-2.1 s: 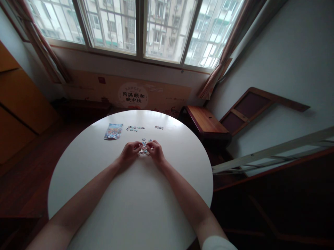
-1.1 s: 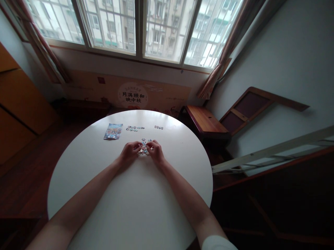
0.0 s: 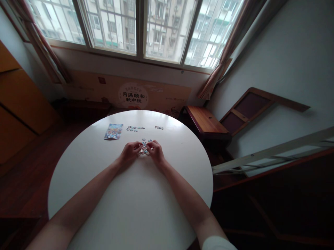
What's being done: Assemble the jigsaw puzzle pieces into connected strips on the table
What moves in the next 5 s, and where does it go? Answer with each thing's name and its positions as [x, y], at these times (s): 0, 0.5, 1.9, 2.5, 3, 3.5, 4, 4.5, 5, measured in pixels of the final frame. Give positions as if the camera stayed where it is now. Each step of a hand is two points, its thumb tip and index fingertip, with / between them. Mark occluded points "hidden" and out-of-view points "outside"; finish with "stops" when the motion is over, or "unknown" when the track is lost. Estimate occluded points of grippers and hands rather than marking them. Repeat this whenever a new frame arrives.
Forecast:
small jigsaw puzzle piece: [142, 144] [142, 144] [143, 143] [145, 144] [143, 141] [138, 138] [140, 135] [141, 132] [140, 130]
left hand: [142, 147]/[143, 146] [143, 147]/[143, 146] [142, 146]/[144, 144] [144, 148]/[145, 145] [141, 143]/[142, 141] [137, 138]/[138, 137] [142, 139]/[141, 139] [145, 136]/[142, 133] [146, 136]/[143, 131]

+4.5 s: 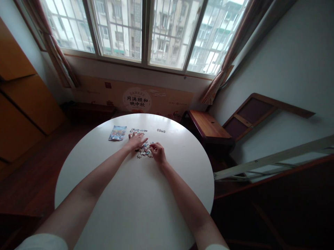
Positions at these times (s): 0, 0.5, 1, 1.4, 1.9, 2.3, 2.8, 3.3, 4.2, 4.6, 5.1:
small jigsaw puzzle piece: [150, 145] [150, 145] [150, 145] [150, 146] [149, 145] [149, 146] [144, 148] stops
left hand: [147, 139]/[145, 136] [148, 139]/[145, 134] [141, 148]/[141, 142] [140, 149]/[142, 147] [141, 151]/[143, 150] stops
right hand: [151, 147]/[149, 147] [151, 147]/[149, 147] [151, 147]/[149, 147] [151, 147]/[148, 147] [150, 148]/[148, 147] [151, 147]/[148, 147] [145, 152]/[142, 151] [144, 152]/[143, 150] [145, 152]/[145, 150] stops

